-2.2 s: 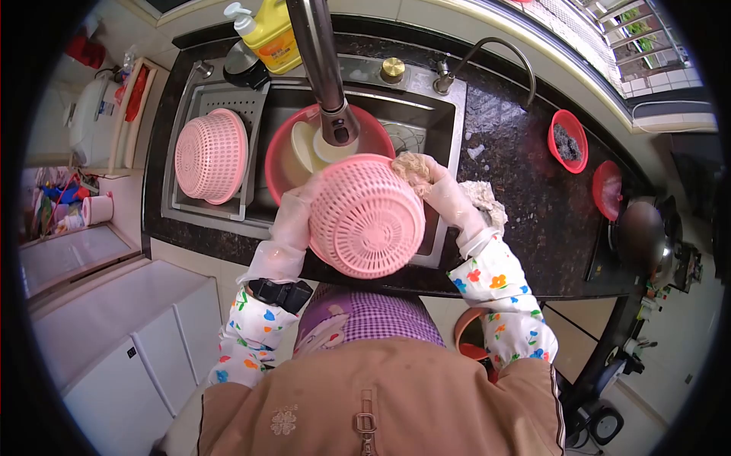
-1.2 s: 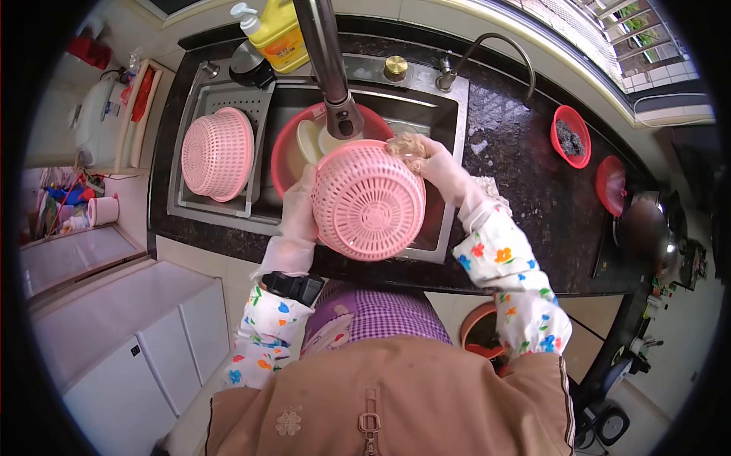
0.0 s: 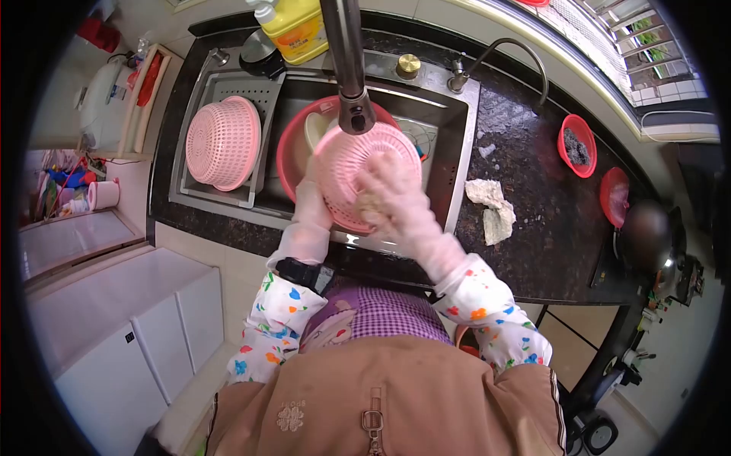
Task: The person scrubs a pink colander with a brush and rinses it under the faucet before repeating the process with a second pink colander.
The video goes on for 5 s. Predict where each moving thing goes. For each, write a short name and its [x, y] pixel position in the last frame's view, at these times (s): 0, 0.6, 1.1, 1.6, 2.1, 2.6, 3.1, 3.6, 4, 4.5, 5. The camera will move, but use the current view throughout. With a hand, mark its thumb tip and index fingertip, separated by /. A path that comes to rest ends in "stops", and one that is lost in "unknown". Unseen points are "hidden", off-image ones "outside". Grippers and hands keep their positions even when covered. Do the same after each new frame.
small pink colander: [365, 171] [369, 185] [388, 182] [400, 183] [334, 167] [314, 170] [322, 159] [348, 158] [347, 160] [344, 151] [337, 147]
beige dishcloth: [375, 205] [401, 184] [432, 159] [417, 164] [435, 190] [387, 215] stops
orange brush with blue bristles: [420, 154] [420, 154] [420, 154] [420, 154] [420, 154] [408, 168] [421, 137] [374, 137] [384, 127] [359, 162] [394, 162]
left hand: [314, 157]/[334, 151] [324, 162]/[345, 159] [333, 164]/[351, 159] [356, 163]/[374, 167] [280, 165]/[300, 154] [259, 172]/[279, 161] [267, 155]/[292, 148] [296, 141]/[320, 142] [293, 142]/[314, 147] [294, 138]/[318, 142] [292, 133]/[303, 139]
right hand: [377, 201]/[371, 167] [388, 145]/[397, 122] [424, 145]/[416, 143] [420, 127]/[412, 153] [421, 177]/[424, 180] [395, 173]/[406, 169] [421, 148]/[422, 149] [384, 141]/[403, 161] [386, 141]/[398, 153] [389, 185]/[377, 159] [417, 189]/[399, 167]

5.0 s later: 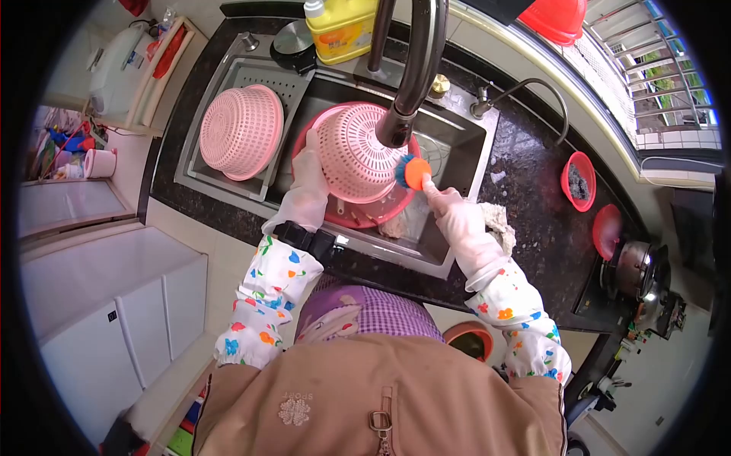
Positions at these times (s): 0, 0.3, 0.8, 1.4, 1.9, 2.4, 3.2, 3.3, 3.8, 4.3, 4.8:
small pink colander: [361, 154] [363, 163] [383, 188] [365, 159] [363, 158] [341, 158] [368, 147] [370, 141] [373, 137] [381, 156] [374, 150]
orange brush with blue bristles: [423, 179] [400, 189] [407, 157] [392, 198] [431, 187] [445, 190] [418, 213] stops
left hand: [320, 134]/[326, 141] [319, 141]/[334, 150] [346, 159]/[360, 164] [311, 149]/[335, 150] [309, 149]/[333, 146] [287, 148]/[311, 141] [319, 134]/[343, 128] [321, 131]/[345, 127] [330, 126]/[355, 121] [337, 139]/[360, 136] [330, 133]/[353, 128]
right hand: [434, 206]/[419, 182] [420, 218]/[401, 190] [422, 172]/[423, 176] [406, 225]/[394, 205] [431, 196]/[430, 210] [446, 189]/[440, 196] [421, 89]/[438, 83] [423, 89]/[433, 80] [394, 151]/[396, 123] [406, 148]/[401, 139] [396, 166]/[390, 146]

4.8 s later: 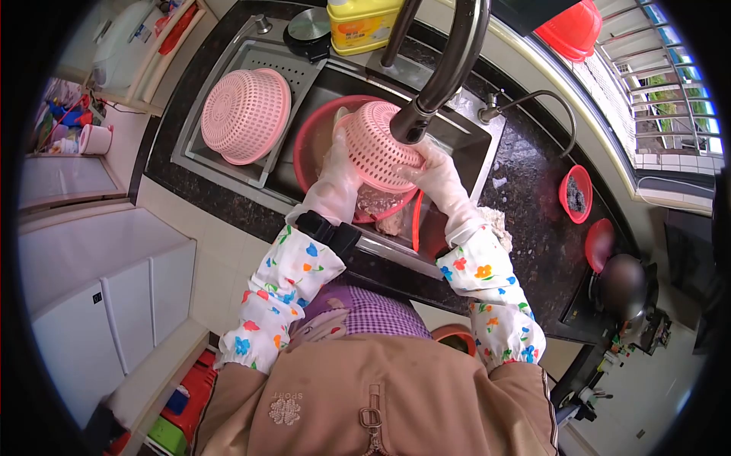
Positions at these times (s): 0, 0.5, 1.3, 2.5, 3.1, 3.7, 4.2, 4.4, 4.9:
small pink colander: [383, 146] [376, 132] [375, 138] [378, 150] [438, 148] [402, 146] [390, 127] [393, 120] [388, 130]
left hand: [339, 125]/[362, 122] [335, 114]/[351, 120] [338, 118]/[346, 126] [326, 130]/[355, 131] [351, 119]/[356, 122] [352, 129]/[363, 145] [355, 148]/[348, 125] [358, 145]/[349, 115] [354, 143]/[354, 118]
right hand: [404, 164]/[401, 142] [396, 145]/[395, 134] [391, 148]/[395, 127] [436, 159]/[417, 168] [474, 166]/[465, 156] [399, 196]/[395, 186] [405, 154]/[401, 139] [367, 157]/[367, 137] [394, 183]/[382, 171]

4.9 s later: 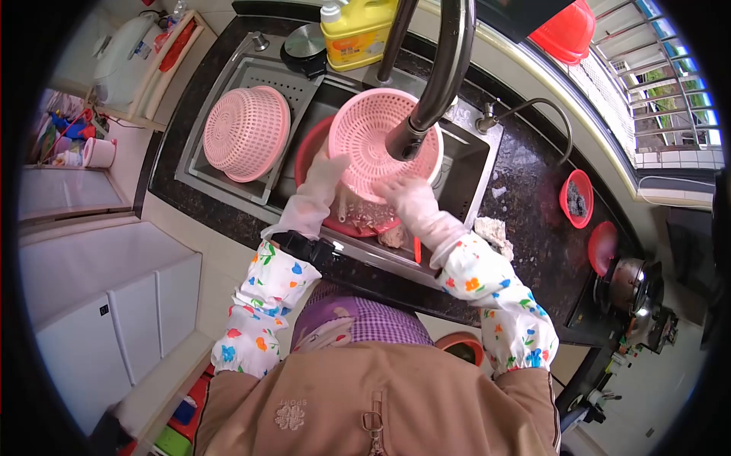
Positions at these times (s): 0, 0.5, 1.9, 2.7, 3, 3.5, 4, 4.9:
small pink colander: [385, 145] [427, 184] [430, 153] [379, 167] [376, 151] [378, 127] [262, 108] [300, 169]
left hand: [352, 159]/[351, 134] [392, 171]/[395, 163] [367, 141]/[377, 136] [312, 175]/[321, 176] [330, 173]/[340, 169] [339, 145]/[345, 142] [233, 158]/[238, 149] [262, 208]/[270, 200]
right hand: [393, 197]/[381, 186] [447, 232]/[439, 229] [421, 203]/[419, 194] [429, 165]/[415, 152] [429, 146]/[419, 128] [447, 115]/[448, 114] [436, 101]/[442, 95] [342, 195]/[335, 197]

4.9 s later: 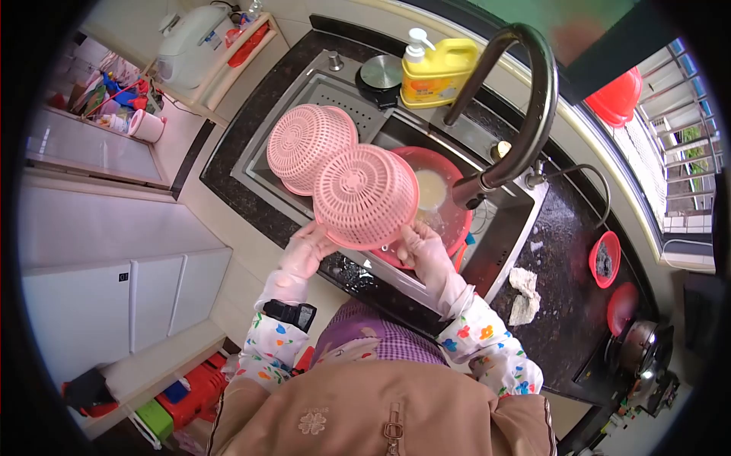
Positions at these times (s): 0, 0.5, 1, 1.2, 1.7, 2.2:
small pink colander: [365, 197] [416, 227] [416, 239] [425, 231] [425, 258] [498, 309]
large pink colander: [310, 146] [306, 146] [310, 137] [307, 132] [373, 214] [465, 278]
left hand: [320, 225]/[329, 219] [316, 197]/[316, 199] [296, 178]/[302, 179] [278, 171]/[287, 179] [335, 261]/[330, 236] [413, 324]/[419, 297]
right hand: [403, 230]/[394, 230] [442, 261]/[439, 260] [430, 269]/[434, 261] [432, 262]/[434, 253] [450, 263]/[440, 265] [509, 307]/[494, 307]

